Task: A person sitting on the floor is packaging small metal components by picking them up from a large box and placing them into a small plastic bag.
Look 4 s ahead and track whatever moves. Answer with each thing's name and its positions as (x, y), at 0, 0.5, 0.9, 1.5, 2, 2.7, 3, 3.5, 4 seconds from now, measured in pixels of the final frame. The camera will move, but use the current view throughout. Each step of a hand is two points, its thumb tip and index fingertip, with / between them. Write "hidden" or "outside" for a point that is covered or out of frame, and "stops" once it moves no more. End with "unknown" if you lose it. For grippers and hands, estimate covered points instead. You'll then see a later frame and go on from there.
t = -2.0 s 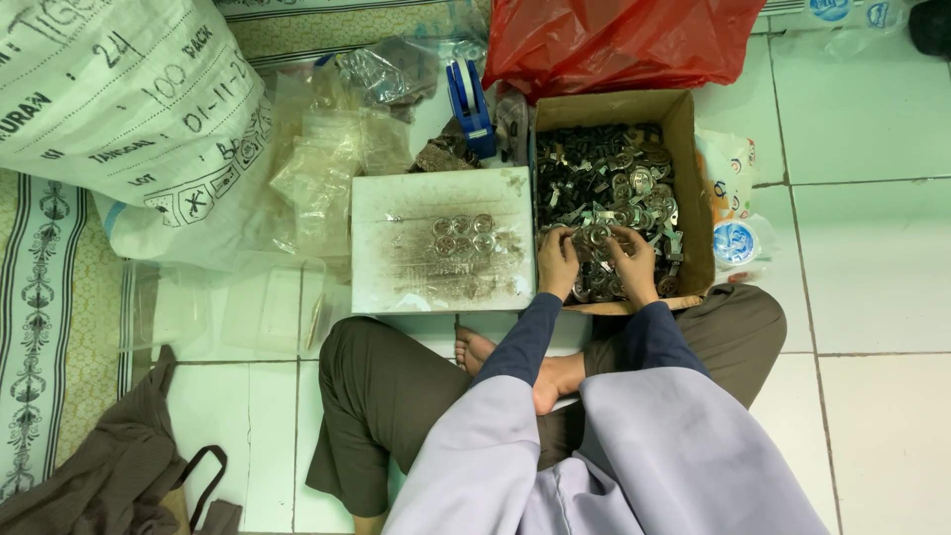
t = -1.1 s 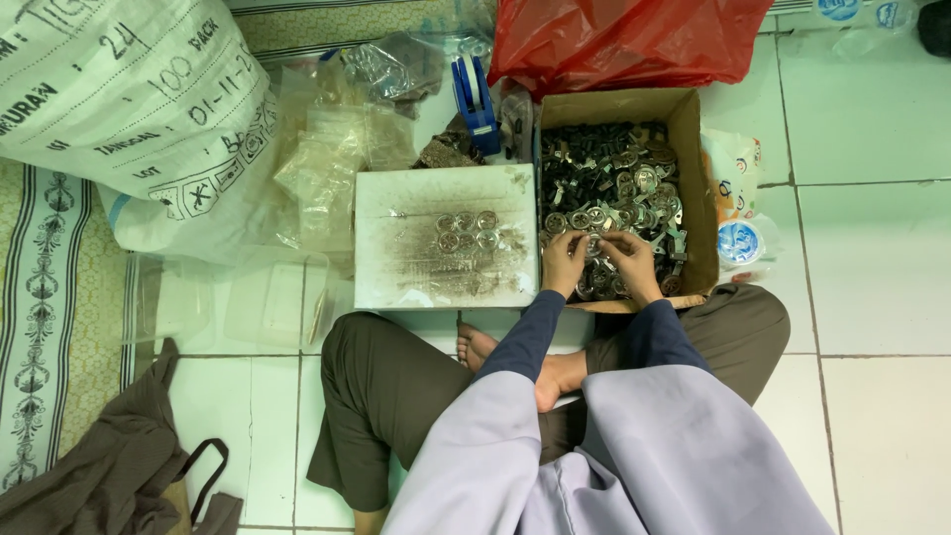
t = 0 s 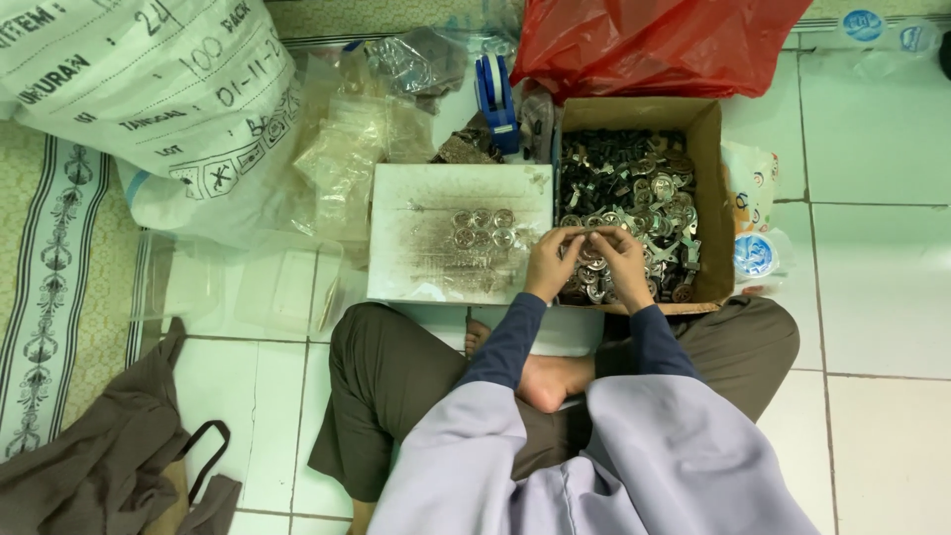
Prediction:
round silver metal buckle: (585, 233) (496, 253) stops
left hand: (580, 236)/(581, 230) (488, 256)/(485, 248) (487, 257)/(476, 247) (486, 256)/(481, 237) (484, 254)/(483, 235) (481, 252)/(472, 226) (595, 248)/(585, 213) (587, 291)/(595, 243) (584, 276)/(582, 253)
right hand: (591, 234)/(590, 229) (493, 256)/(499, 252) (496, 255)/(504, 249) (497, 254)/(497, 242) (500, 255)/(497, 240) (532, 246)/(534, 225) (616, 236)/(637, 215) (589, 272)/(614, 235) (607, 247)/(609, 240)

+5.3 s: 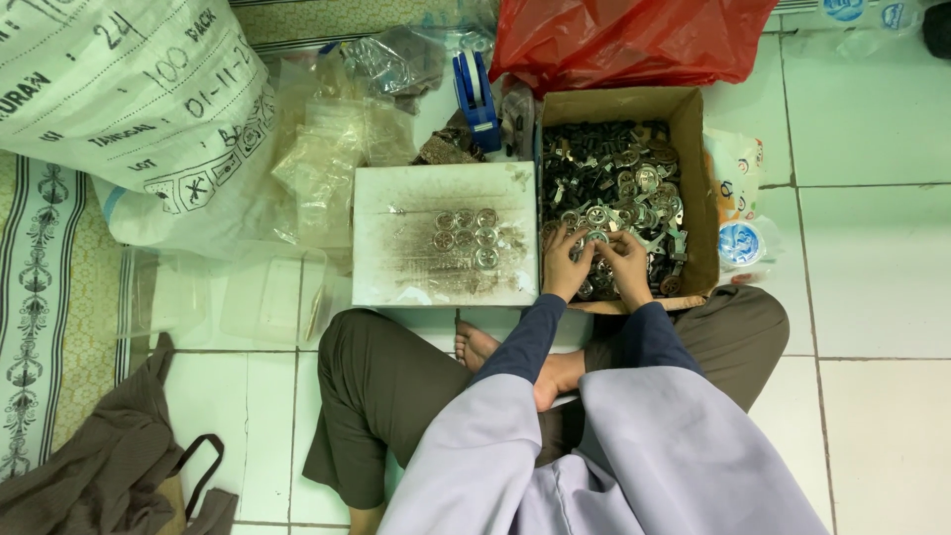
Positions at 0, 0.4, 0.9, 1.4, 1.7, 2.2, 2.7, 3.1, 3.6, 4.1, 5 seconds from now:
round silver metal buckle: (596, 238) (598, 239) (569, 238) (461, 258) stops
left hand: (593, 238)/(587, 228) (591, 238)/(589, 239) (557, 237)/(557, 241) (452, 255)/(448, 259) (451, 251)/(446, 252) (463, 261)/(458, 251) (466, 261)/(454, 249) (448, 256)/(440, 249) (597, 256)/(597, 222) (573, 274)/(579, 245) (572, 273)/(573, 255)
right hand: (596, 241)/(601, 236) (599, 241)/(601, 238) (571, 238)/(569, 243) (478, 263)/(478, 243) (474, 276)/(474, 252) (478, 272)/(473, 250) (478, 273)/(475, 247) (492, 257)/(490, 231) (597, 250)/(626, 227) (594, 270)/(602, 242) (582, 266)/(593, 250)

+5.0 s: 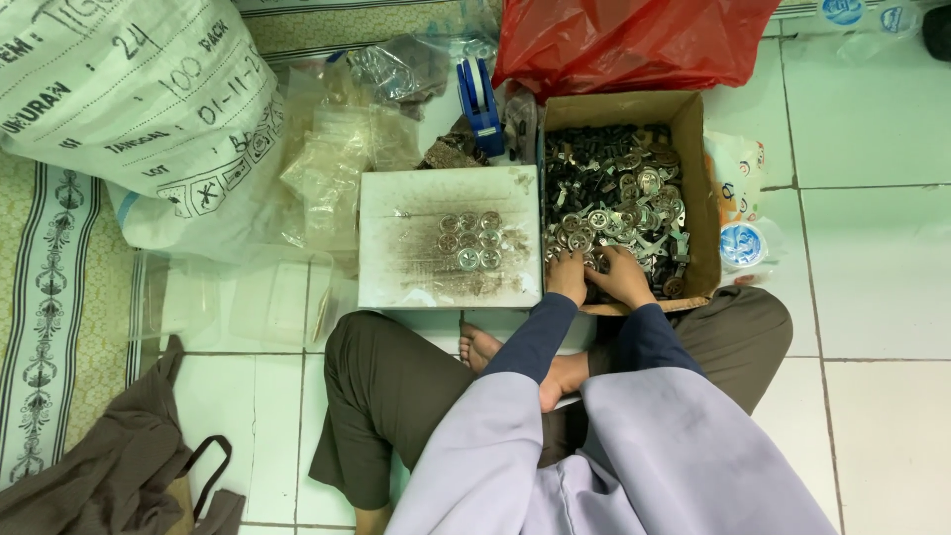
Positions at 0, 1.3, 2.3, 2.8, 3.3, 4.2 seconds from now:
round silver metal buckle: hidden (587, 248) (469, 256) (440, 262) hidden hidden
left hand: (575, 277)/(576, 258) (595, 248)/(592, 242) (470, 256)/(468, 241) (443, 259)/(434, 252) (450, 257)/(447, 233) (446, 254)/(439, 232)
right hand: (585, 269)/(596, 253) (625, 237)/(622, 232) (499, 261)/(499, 238) (463, 271)/(463, 240) (466, 270)/(459, 243) (472, 260)/(479, 222)

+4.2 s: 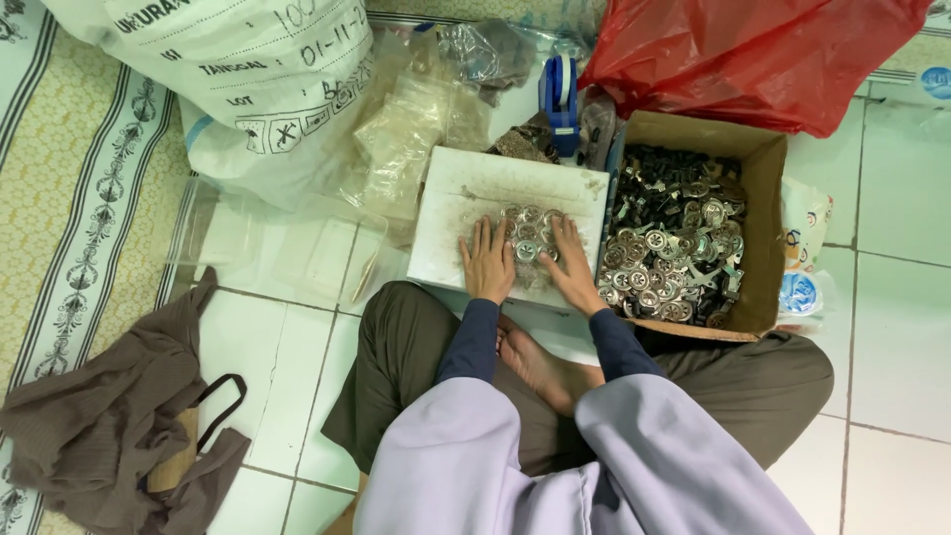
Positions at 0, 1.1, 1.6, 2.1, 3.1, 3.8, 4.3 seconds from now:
round silver metal buckle: hidden hidden hidden (669, 243) (579, 238) (539, 250) (534, 249)
left hand: (508, 241)/(505, 218) (622, 295)/(636, 263) (634, 284)/(643, 263) (650, 260)/(650, 244) (570, 235)/(564, 216) (531, 251)/(517, 226) (520, 244)/(502, 219)
right hand: (537, 252)/(550, 216) (633, 294)/(651, 260) (646, 282)/(650, 265) (677, 260)/(679, 248) (590, 244)/(591, 239) (541, 258)/(538, 240) (541, 252)/(538, 234)

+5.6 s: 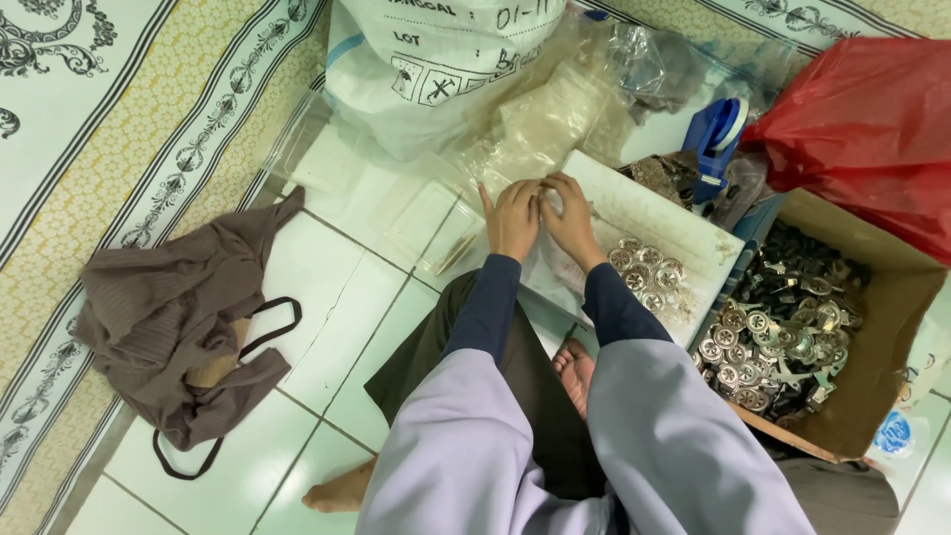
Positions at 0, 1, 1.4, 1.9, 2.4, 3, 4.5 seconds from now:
small clear plastic bag: (547, 245) (648, 289) (661, 304) (687, 298) (656, 275) (647, 292) (714, 322)
left hand: (534, 197)/(539, 182) (648, 265)/(644, 252) (635, 272)/(623, 262) (600, 283)/(598, 275) (627, 282)/(620, 277) (634, 292)/(625, 300) (709, 375)/(713, 355)
right hand: (541, 196)/(541, 181) (681, 262)/(673, 249) (734, 273)/(740, 260) (793, 282)/(814, 257) (636, 340)/(670, 294) (680, 320)/(676, 314) (699, 368)/(714, 373)

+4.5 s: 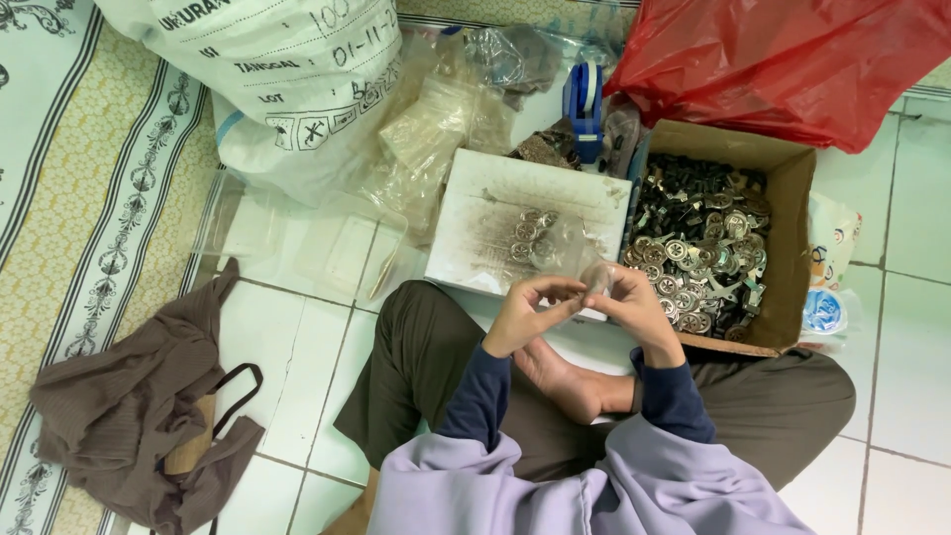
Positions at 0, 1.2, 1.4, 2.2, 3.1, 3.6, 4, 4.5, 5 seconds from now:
round silver metal buckle: hidden hidden hidden hidden (565, 258) (575, 258) (600, 248) (557, 251) (515, 262)
small clear plastic bag: (576, 260) (533, 260) (519, 266) (565, 260) (443, 240) (518, 247) (529, 251) (520, 249) (437, 232)
left hand: (585, 308)/(584, 289) (493, 244)/(498, 251) (457, 233)/(464, 243) (599, 301)/(591, 286) (430, 256)/(417, 251) (535, 248)/(529, 240) (543, 255)/(540, 253) (537, 254)/(535, 251) (410, 231)/(417, 228)
right hand: (577, 305)/(593, 306) (612, 300)/(566, 260) (575, 298)/(565, 295) (593, 268)/(595, 280) (573, 258)/(582, 248) (567, 272)/(575, 251) (607, 244)/(617, 238) (563, 253)/(558, 242) (557, 253)/(561, 243)

